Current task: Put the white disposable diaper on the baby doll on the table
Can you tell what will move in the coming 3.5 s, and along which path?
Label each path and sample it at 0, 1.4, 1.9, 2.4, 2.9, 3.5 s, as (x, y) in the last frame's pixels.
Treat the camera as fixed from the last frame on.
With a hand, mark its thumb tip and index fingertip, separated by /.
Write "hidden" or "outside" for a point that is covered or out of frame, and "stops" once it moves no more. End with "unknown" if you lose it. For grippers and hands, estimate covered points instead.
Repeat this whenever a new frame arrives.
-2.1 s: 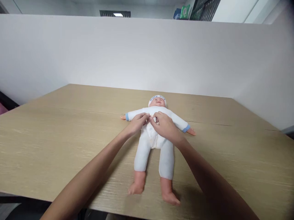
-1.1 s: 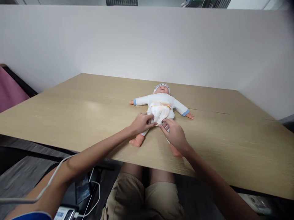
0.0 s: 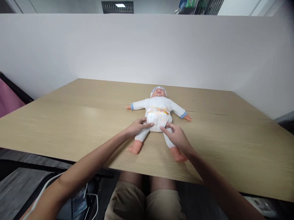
baby doll in white outfit: (158, 113) (183, 170) outside outside outside outside
white disposable diaper: (158, 119) (195, 189) outside outside outside outside
left hand: (156, 124)/(153, 125) (146, 170)/(142, 155) outside (86, 193)/(75, 198) (72, 200)/(71, 203) outside
right hand: (161, 126)/(163, 130) (189, 142)/(180, 130) (178, 218)/(165, 196) unknown

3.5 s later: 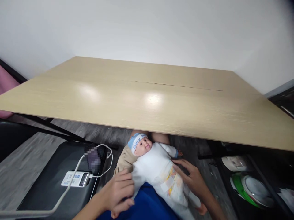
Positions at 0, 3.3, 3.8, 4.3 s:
baby doll in white outfit: (162, 173) (152, 170) stops
white disposable diaper: (172, 184) (162, 139) stops
left hand: (134, 204)/(129, 201) (191, 212)/(186, 185) (191, 212)/(186, 186) (190, 212)/(186, 187)
right hand: (175, 166)/(171, 163) (167, 151)/(174, 143) (163, 144)/(165, 135) (174, 145)/(176, 137)

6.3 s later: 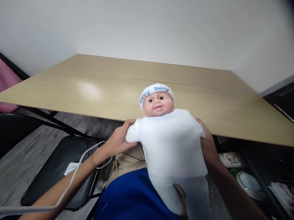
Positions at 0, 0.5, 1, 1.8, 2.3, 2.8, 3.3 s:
baby doll in white outfit: (174, 156) (165, 130) (162, 121) (160, 112) (157, 97) (158, 81) (157, 77)
left hand: (137, 140)/(137, 122) (140, 118)/(144, 108) (140, 113)/(135, 105) (139, 106)/(134, 101) (140, 92)/(135, 89) (141, 77)/(138, 72) (137, 73)/(135, 70)
right hand: (189, 131)/(185, 124) (187, 120)/(190, 119) (183, 118)/(188, 116) (179, 111)/(184, 109) (177, 98)/(178, 95) (175, 83)/(176, 81) (174, 81)/(178, 77)

